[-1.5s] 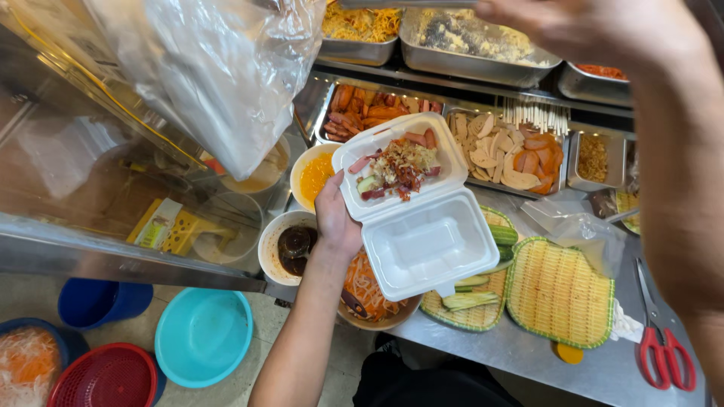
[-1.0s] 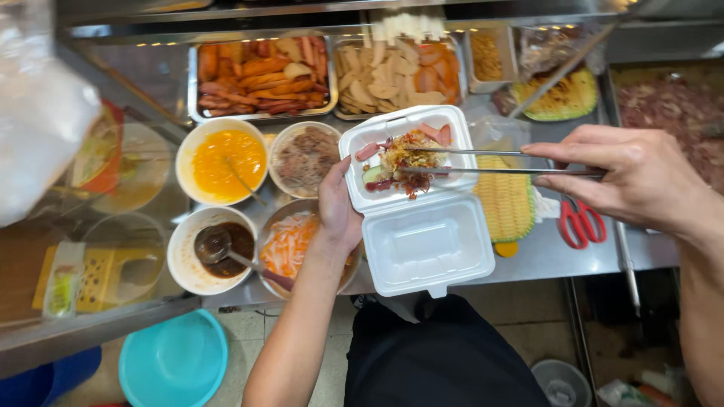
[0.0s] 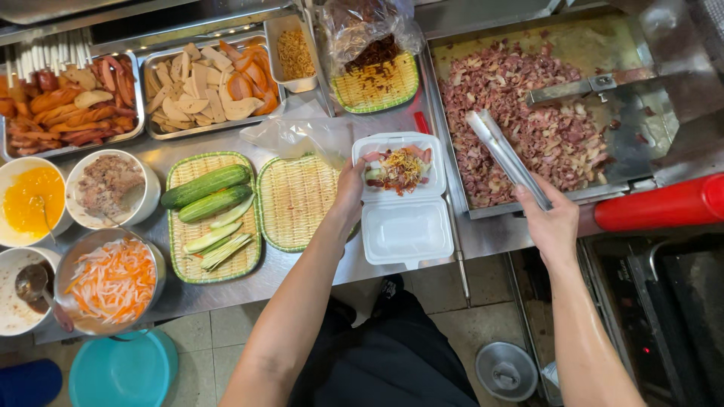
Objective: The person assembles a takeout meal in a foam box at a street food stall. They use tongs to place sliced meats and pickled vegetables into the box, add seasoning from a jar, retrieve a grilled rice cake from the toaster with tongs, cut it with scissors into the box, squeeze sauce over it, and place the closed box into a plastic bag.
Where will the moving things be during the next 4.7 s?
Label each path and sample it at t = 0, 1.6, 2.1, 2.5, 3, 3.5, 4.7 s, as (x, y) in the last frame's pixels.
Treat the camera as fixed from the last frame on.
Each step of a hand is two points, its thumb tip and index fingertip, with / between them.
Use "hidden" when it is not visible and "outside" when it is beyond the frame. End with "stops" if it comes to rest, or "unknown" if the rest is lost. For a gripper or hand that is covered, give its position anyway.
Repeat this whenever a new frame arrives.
white foam clamshell box: (402, 199) hidden hidden (386, 208) stops
clear plastic seasoning jar: hidden hidden hidden hidden (256, 246) (351, 282) (364, 237)
pale pink jar lid: hidden hidden hidden hidden (253, 259) (362, 325) (266, 256)
left hand: (362, 159)/(373, 151) outside outside outside (224, 274)/(211, 211) (310, 250)/(362, 243) (303, 221)/(333, 210)

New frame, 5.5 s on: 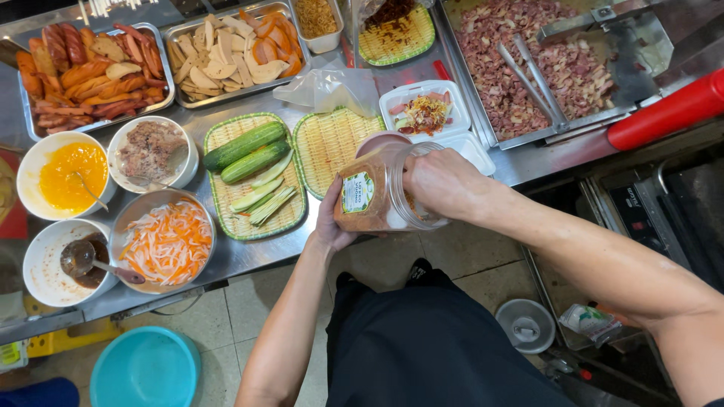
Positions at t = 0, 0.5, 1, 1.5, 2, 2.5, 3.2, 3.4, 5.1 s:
clear plastic seasoning jar: (387, 190) (378, 186) (375, 183) (371, 169) (374, 150) (354, 148) (357, 150) (381, 156) hidden
small white plastic spoon: (397, 215) (406, 195) (416, 173) (409, 167) (411, 124) (438, 97) (432, 102) (399, 144) hidden
left hand: (336, 178)/(372, 176) (327, 174)/(365, 171) (322, 173)/(350, 168) (318, 164)/(349, 162) (321, 154)/(357, 149) (306, 157)/(335, 152) (306, 163)/(338, 153) (323, 164)/(368, 157) outside
right hand: (424, 186)/(421, 182) (413, 183)/(413, 171) (419, 179)/(431, 178) (413, 169)/(410, 166) (428, 123)/(433, 121) (457, 93)/(459, 97) (459, 111)/(459, 108) (462, 103)/(447, 85) unknown

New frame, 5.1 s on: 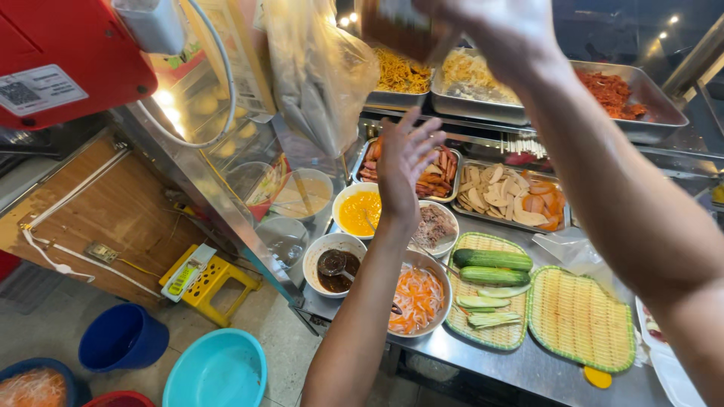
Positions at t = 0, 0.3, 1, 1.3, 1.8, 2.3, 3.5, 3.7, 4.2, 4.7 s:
white foam clamshell box: (674, 356) (674, 356) (674, 356) (674, 356) (674, 356) (663, 350) (683, 334) stops
crumpled white tissue: hidden hidden hidden hidden hidden hidden (618, 377) (615, 383) (569, 315) (548, 306)
left hand: (386, 129)/(413, 111) (437, 134)/(456, 138) (481, 209)/(492, 222) (539, 313)/(552, 331) (635, 380)/(612, 364) (605, 358)/(592, 347) (636, 400)/(618, 406) (621, 403)/outside (568, 318)/(557, 319) (545, 315)/(535, 302)

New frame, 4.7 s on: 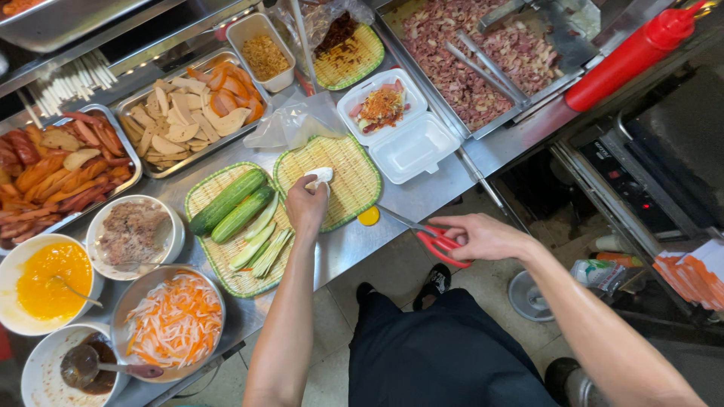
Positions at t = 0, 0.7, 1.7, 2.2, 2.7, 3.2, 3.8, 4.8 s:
metal tongs: (488, 70) (488, 70) (478, 71) (518, 99) (652, 215) (694, 181) (706, 147) (715, 176)
red-handled scissors: (431, 235) (363, 183) (368, 192) (368, 192) hidden hidden hidden hidden
sandwich press lid with handle: (673, 153) (673, 153) (673, 153) (673, 153) (673, 153) (673, 153) (685, 162) (681, 162)
left hand: (324, 185)/(313, 178) (345, 158)/(355, 159) (482, 127)/(485, 137) (504, 132)/(498, 136) (616, 190)/(619, 169) (596, 188)/(618, 161) (584, 193)/(613, 164) (584, 183)/(607, 167)
right hand: (456, 255)/(431, 220) (374, 207)/(371, 180) (475, 102)/(498, 82) (517, 142)/(534, 123) (622, 244)/(630, 249) (663, 204)/(677, 210) (681, 157)/(701, 160) (689, 187)/(685, 193)

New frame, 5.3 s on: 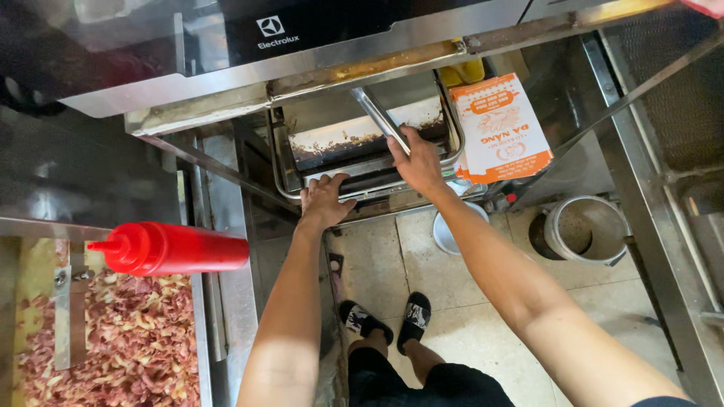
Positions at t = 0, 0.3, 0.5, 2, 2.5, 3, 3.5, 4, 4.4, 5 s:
metal tongs: (382, 122) (382, 121) (383, 119) (368, 124) (367, 124) (367, 125) (367, 124) (367, 124) (369, 122) (373, 120)
right hand: (389, 140)/(399, 130) (390, 139)/(398, 130) (389, 137)/(398, 129) (383, 143)/(389, 138) stops

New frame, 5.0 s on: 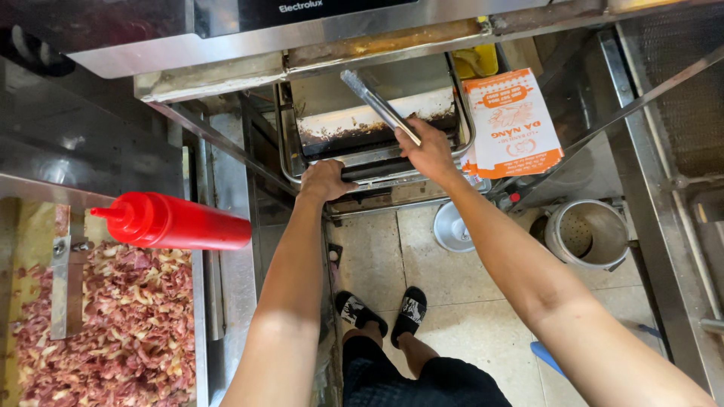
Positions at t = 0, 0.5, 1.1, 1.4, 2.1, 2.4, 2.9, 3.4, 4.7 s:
metal tongs: (382, 109) (414, 179) (397, 140) (383, 128) (416, 147) (413, 148) (445, 221) (386, 220) outside
sandwich press lid with handle: (373, 119) (375, 116) hidden hidden (368, 81) (376, 87) (371, 118) (377, 117) hidden
ridged golden toasted bread: hidden hidden (360, 110) (359, 114) (378, 114) (377, 120) hidden hidden hidden
left hand: (356, 189)/(341, 171) (357, 184)/(335, 171) (293, 62)/(274, 61) (285, 55)/(267, 56) (246, 25)/(273, 23) (284, 103)/(278, 75) (330, 185)/(327, 174) (338, 214)/(329, 188) outside
right hand: (396, 130)/(399, 129) (436, 212)/(434, 199) (407, 160)/(404, 157) (393, 146)/(393, 138) (426, 168)/(429, 159) (422, 167)/(424, 158) (465, 242)/(460, 227) (420, 242)/(406, 222) outside

